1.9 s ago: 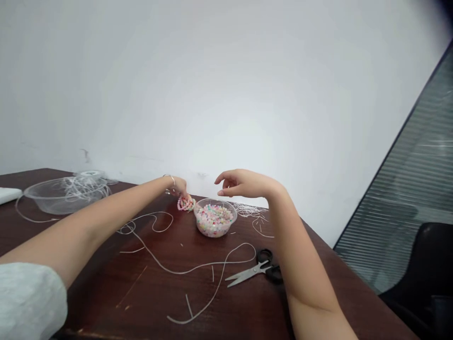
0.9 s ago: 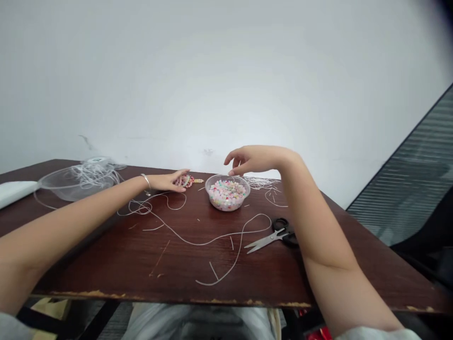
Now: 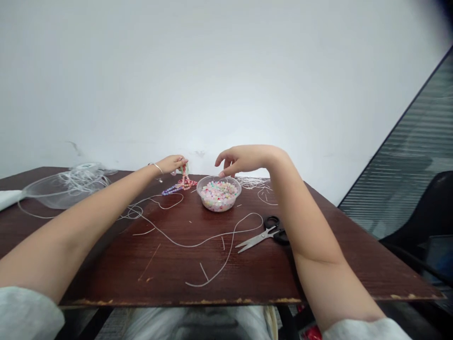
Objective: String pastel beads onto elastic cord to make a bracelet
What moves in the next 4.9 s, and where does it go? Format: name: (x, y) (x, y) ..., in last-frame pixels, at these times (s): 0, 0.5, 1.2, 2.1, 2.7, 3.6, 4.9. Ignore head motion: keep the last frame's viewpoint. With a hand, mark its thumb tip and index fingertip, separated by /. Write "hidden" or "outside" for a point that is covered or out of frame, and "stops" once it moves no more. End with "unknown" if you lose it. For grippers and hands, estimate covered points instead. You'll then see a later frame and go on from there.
green bead bracelet: (184, 171) (180, 180) (178, 175) (159, 175) (175, 188) stops
pale pink bead bracelet: (180, 170) (168, 180) (157, 187) stops
coral red bead bracelet: (185, 184) (185, 184) (185, 184) (162, 185) (175, 193) stops
left hand: (190, 162)/(186, 168) (179, 169)/(176, 172) (181, 171)/(178, 173) (161, 171)/(161, 167) (181, 186)/(180, 183) (176, 188)/(179, 174) (175, 184)/(174, 186)

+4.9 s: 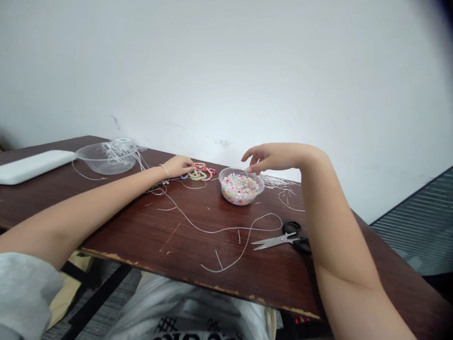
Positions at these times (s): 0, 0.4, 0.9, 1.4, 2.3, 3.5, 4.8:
green bead bracelet: (199, 175) (199, 175) (197, 159) (167, 159) hidden (175, 160) (175, 160)
left hand: (197, 169)/(196, 171) (202, 171)/(206, 168) (198, 151)/(197, 155) (180, 151)/(177, 156) (197, 167)/(197, 167) (200, 175)/(202, 167) (197, 165)/(196, 168)
right hand: (248, 172)/(243, 164) (248, 172)/(242, 163) (248, 172)/(243, 163) (248, 173)/(242, 164) (247, 173)/(241, 164) (246, 174)/(240, 165) (242, 193)/(225, 184)

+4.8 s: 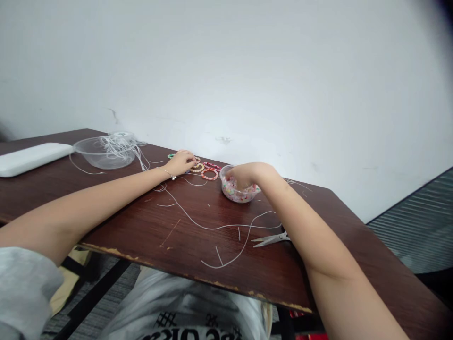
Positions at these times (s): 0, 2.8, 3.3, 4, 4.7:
left hand: (197, 162)/(196, 165) (204, 169)/(205, 168) stops

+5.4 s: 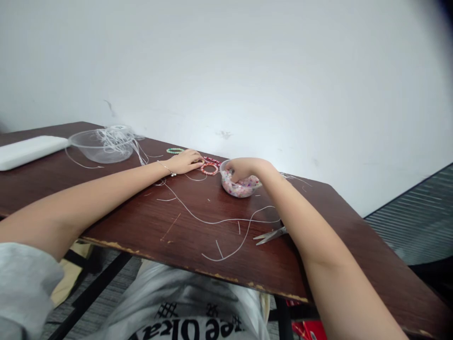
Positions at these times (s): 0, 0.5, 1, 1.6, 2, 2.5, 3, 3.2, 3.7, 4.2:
left hand: (204, 164)/(205, 163) (204, 164)/(205, 163) (204, 164)/(206, 163) (204, 164)/(206, 163) (204, 164)/(205, 163) (203, 164)/(205, 162) (204, 164)/(206, 162) (204, 164)/(205, 162) (203, 164)/(205, 160) (240, 177)/(244, 180)
right hand: (236, 181)/(226, 177) (242, 183)/(229, 177) (240, 189)/(226, 178) (240, 181)/(227, 177) (237, 184)/(228, 178) (239, 180)/(234, 178) (241, 183)/(229, 176) (241, 185)/(227, 176) (239, 181)/(227, 177) (252, 171)/(243, 169)

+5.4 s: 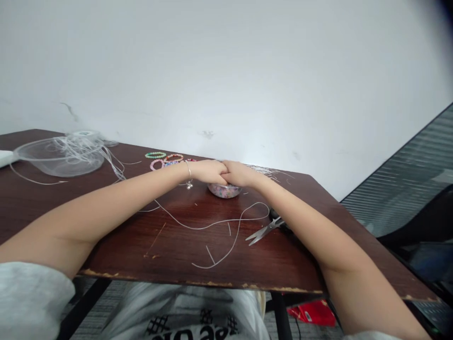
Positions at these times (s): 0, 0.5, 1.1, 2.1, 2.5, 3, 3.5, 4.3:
right hand: (220, 177)/(216, 176) (223, 176)/(220, 166) (223, 174)/(221, 172) (224, 175)/(220, 171) (224, 173)/(222, 169) (224, 175)/(220, 171) stops

